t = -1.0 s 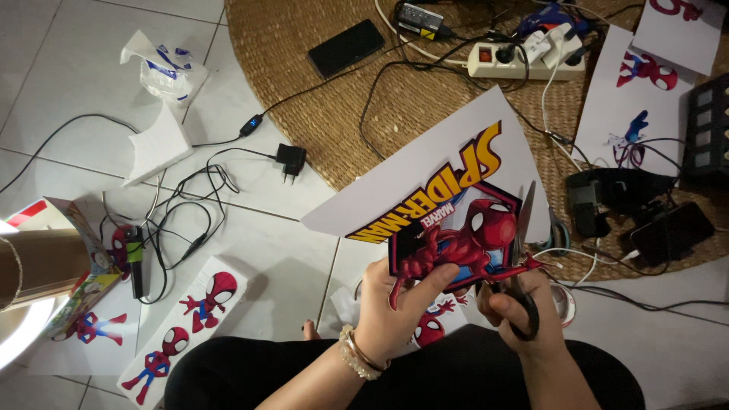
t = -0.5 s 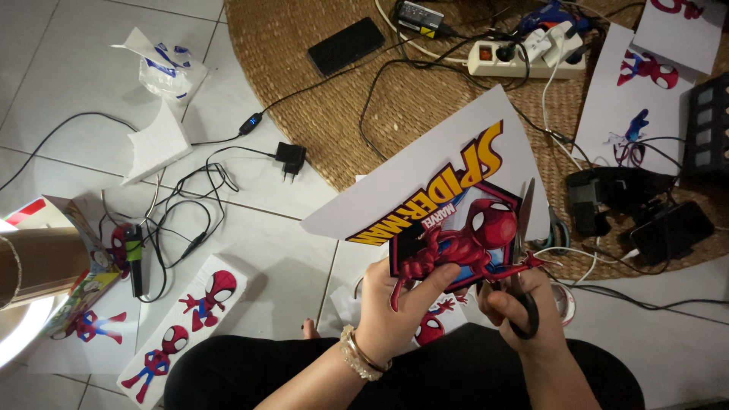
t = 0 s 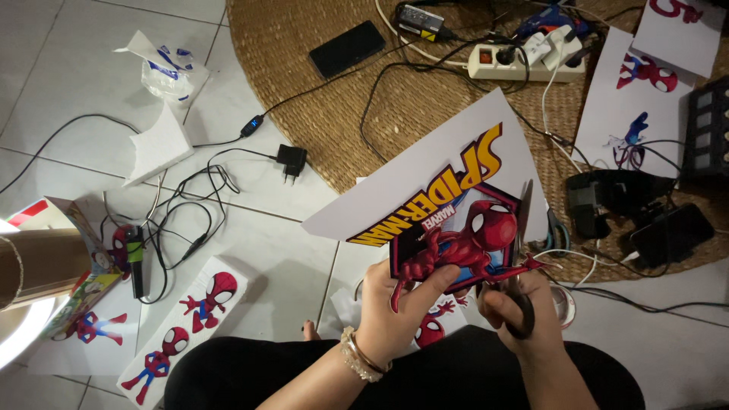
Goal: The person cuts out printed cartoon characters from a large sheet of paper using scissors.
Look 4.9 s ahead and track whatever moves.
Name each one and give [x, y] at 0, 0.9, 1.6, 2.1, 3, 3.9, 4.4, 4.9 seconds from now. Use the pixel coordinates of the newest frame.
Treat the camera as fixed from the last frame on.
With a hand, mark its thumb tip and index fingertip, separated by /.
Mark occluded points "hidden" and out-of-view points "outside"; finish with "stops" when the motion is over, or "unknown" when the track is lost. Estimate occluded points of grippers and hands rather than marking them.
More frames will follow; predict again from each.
Spider-Man logo printed sheet: [447, 202] [444, 202] [421, 194] [423, 204] stops
black-handled scissors: [514, 271] [512, 274] [496, 275] [479, 281] stops
left hand: [458, 270]/[459, 282] [458, 270]/[457, 264] [407, 236]/[404, 236] [390, 242]/[380, 254] [392, 243]/[379, 261] stops
right hand: [482, 291]/[504, 317] [480, 292]/[505, 317] [476, 304]/[481, 317] [467, 319]/[465, 315] [468, 329]/[473, 323] [474, 325]/[482, 325] [475, 326]/[485, 330] [475, 327]/[479, 327]

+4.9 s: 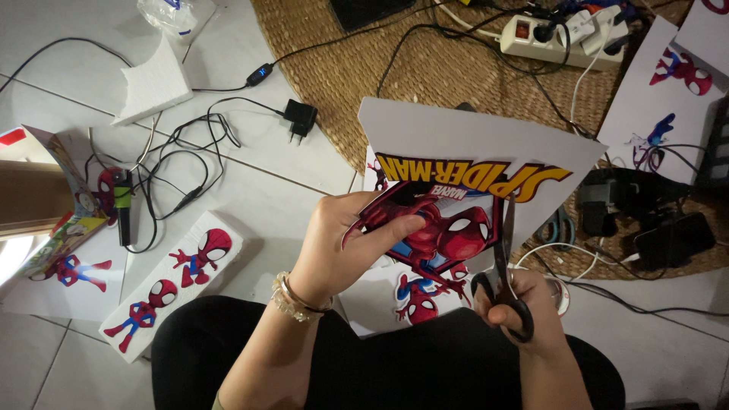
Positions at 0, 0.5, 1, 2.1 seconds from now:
right hand: [490, 315]/[489, 314] [489, 314]/[490, 313] [487, 312]/[487, 316] [474, 306]/[490, 316]

